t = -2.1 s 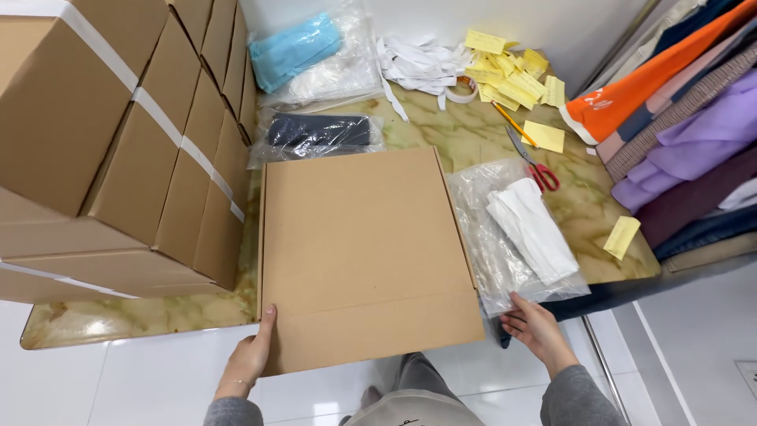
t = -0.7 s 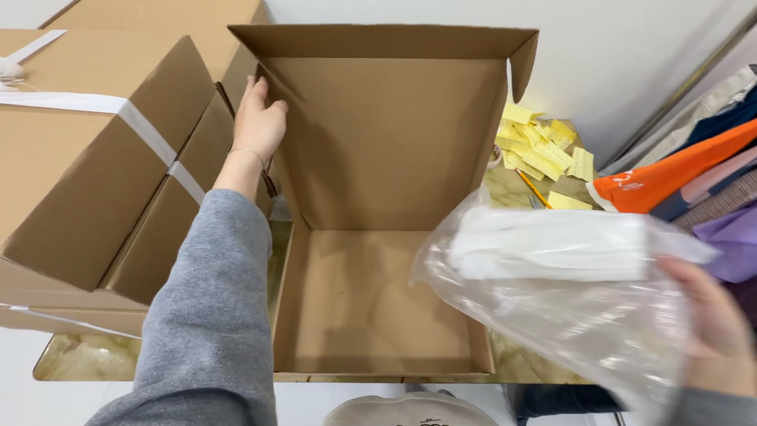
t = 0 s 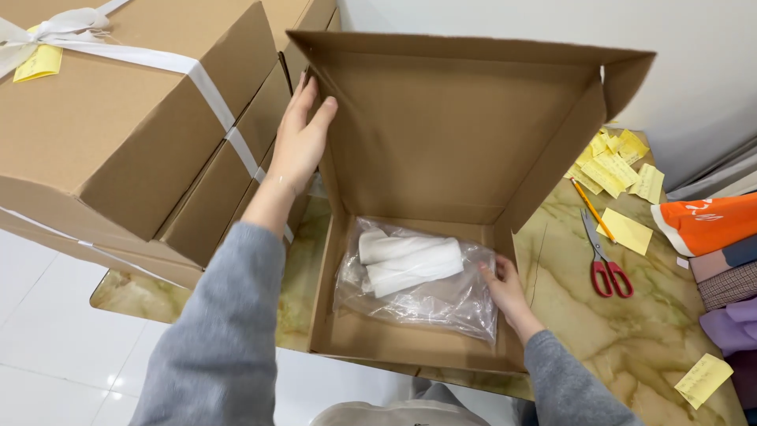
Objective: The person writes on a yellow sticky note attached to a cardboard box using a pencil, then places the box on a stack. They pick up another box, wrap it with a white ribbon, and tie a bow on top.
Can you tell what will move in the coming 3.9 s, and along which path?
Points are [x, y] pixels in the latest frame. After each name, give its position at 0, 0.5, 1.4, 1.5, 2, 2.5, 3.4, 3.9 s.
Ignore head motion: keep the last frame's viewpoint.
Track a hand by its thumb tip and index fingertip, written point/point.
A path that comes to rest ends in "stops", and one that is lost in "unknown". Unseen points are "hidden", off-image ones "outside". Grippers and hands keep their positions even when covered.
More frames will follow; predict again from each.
brown cardboard box: [423, 237] [434, 281] [419, 300] [420, 302] [433, 256] [428, 242] [415, 304] [412, 283]
left hand: [329, 100]/[313, 72] [267, 303]/[307, 293] [291, 362]/[301, 346] [272, 354]/[294, 332] [279, 263]/[272, 234] [259, 193]/[269, 170] [285, 343]/[291, 315] [312, 307]/[297, 286]
right hand: [482, 264]/[493, 258] [603, 283]/[562, 274] [550, 370]/[530, 382] [582, 374]/[554, 364] [604, 274]/[604, 270] [605, 215]/[597, 206] [537, 399]/[534, 395] [530, 337]/[521, 332]

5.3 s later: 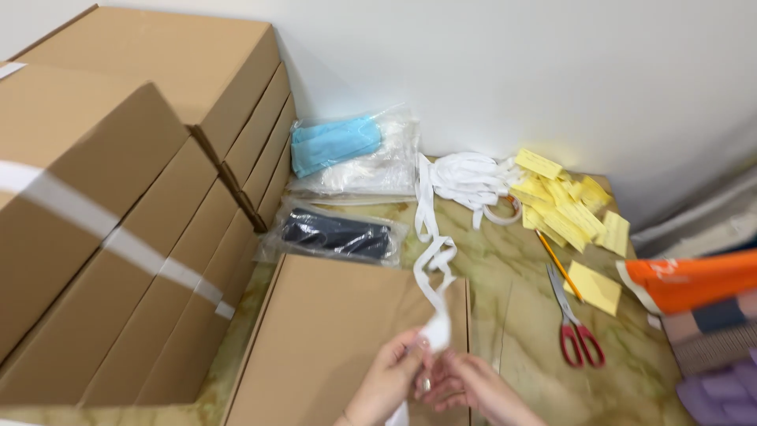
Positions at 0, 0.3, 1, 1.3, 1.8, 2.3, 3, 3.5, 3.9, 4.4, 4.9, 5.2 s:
long white ribbon: [435, 314] outside outside outside outside outside outside hidden hidden outside outside [382, 380]
left hand: [428, 343]/[430, 358] outside outside outside outside outside outside unknown
right hand: [446, 355]/[431, 377] [535, 424]/[505, 405] outside outside outside outside outside unknown

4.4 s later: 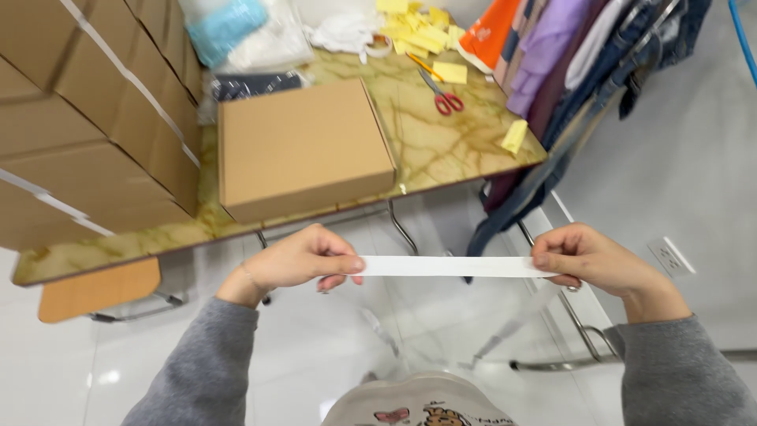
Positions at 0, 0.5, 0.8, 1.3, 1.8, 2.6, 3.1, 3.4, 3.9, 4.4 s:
brown cardboard box: [304, 147] [304, 147] [304, 147] [304, 147] [318, 163] [335, 119] [344, 140] [345, 160] stops
long white ribbon: [450, 266] [351, 170] [321, 144] [320, 157] [322, 173] [339, 145] [402, 76] [416, 97] [430, 74] [406, 81]
left hand: [362, 266]/[358, 286] [230, 170]/[228, 191] [213, 156]/[215, 170] [225, 177]/[230, 179] [240, 199]/[239, 186] [232, 141]/[233, 123] [241, 165]/[255, 155] [229, 198]/[242, 189] [207, 180]/[203, 173] [281, 72]/[281, 44]
right hand: [531, 260]/[548, 277] [466, 162]/[476, 169] [413, 132]/[415, 137] [402, 138]/[404, 141] [399, 157]/[395, 157] [431, 107]/[431, 108] [421, 111]/[405, 101] [435, 120]/[425, 111] [465, 73]/[467, 67] [417, 109]/[428, 86]

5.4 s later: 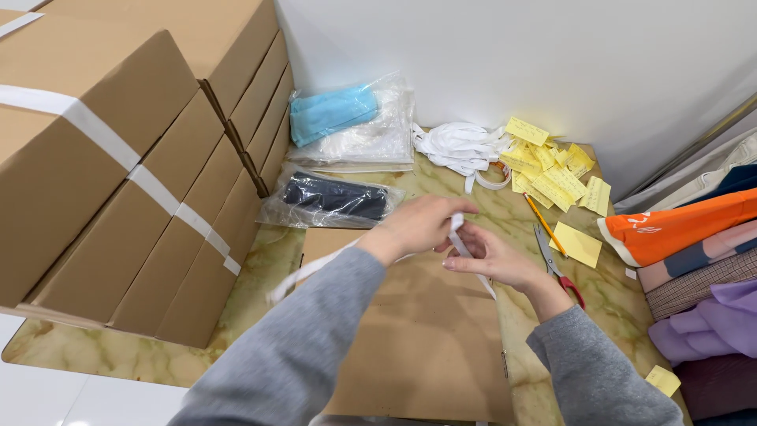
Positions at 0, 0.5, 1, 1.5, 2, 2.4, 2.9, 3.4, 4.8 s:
long white ribbon: [457, 231] [474, 226] [461, 237] [422, 279] [413, 306] [414, 308] [404, 298] [402, 301] [413, 299]
left hand: [451, 221]/[475, 213] [467, 219]/[474, 213] [476, 235]/[484, 185] [216, 271]/[219, 270] outside [395, 336]/[368, 313] [394, 311]/[380, 334] [385, 308]/[400, 316] outside/[386, 416]
right hand: [445, 267]/[441, 235] [493, 227]/[486, 241] [482, 210]/[476, 210] [550, 206]/[549, 216] [493, 159]/[478, 167] [473, 221]/[482, 203] [420, 284]/[428, 270] [456, 299]/[461, 297] [414, 237]/[408, 238]

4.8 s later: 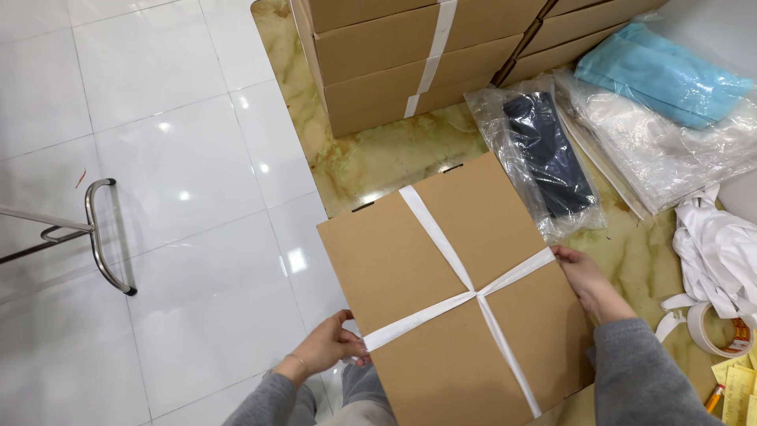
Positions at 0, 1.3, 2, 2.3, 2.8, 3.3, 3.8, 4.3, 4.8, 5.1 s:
brown cardboard box: [461, 296] [432, 317] [432, 292] [424, 291] [418, 291] [428, 292] [411, 288] stops
long white ribbon: [475, 293] [441, 302] [445, 274] [444, 280] [438, 280] [442, 282] [449, 283] [442, 295] [440, 301] [378, 265]
left hand: [367, 351]/[365, 323] [337, 230]/[354, 223] [353, 387]/[318, 352] [365, 390]/[327, 345] [356, 390]/[335, 351] [351, 386]/[330, 354] [287, 231]/[306, 262] [317, 197]/[329, 209] [312, 125]/[312, 131] [335, 127]/[351, 128]
right hand: [546, 262]/[540, 255] [540, 375]/[546, 385] [546, 220]/[550, 213] [524, 216]/[523, 218] [523, 208]/[514, 203] [526, 215]/[523, 228] [595, 353]/[562, 386] [519, 373]/[513, 378] [567, 412]/[558, 394] [522, 352]/[566, 374]

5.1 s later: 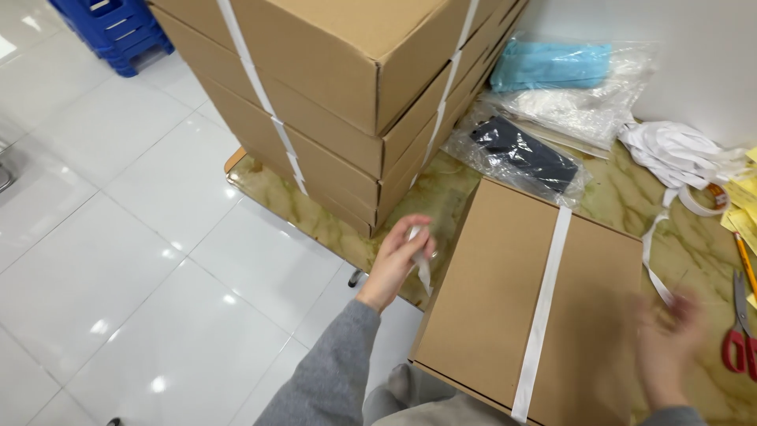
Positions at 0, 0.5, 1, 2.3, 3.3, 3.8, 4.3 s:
long white ribbon: [543, 308] [529, 238] [557, 269] [565, 277] [535, 306] [540, 296] [538, 291]
left hand: [426, 231]/[431, 224] [614, 175]/[646, 184] [476, 257]/[473, 236] [553, 281]/[565, 255] [496, 286]/[484, 295] [531, 289]/[517, 292] [523, 271]/[507, 277]
right hand: [639, 298]/[679, 292] [478, 238]/[470, 237] [713, 237]/[665, 236] [634, 254]/[613, 239] [574, 324]/[566, 320] [564, 302]/[566, 290] [645, 341]/[646, 337]

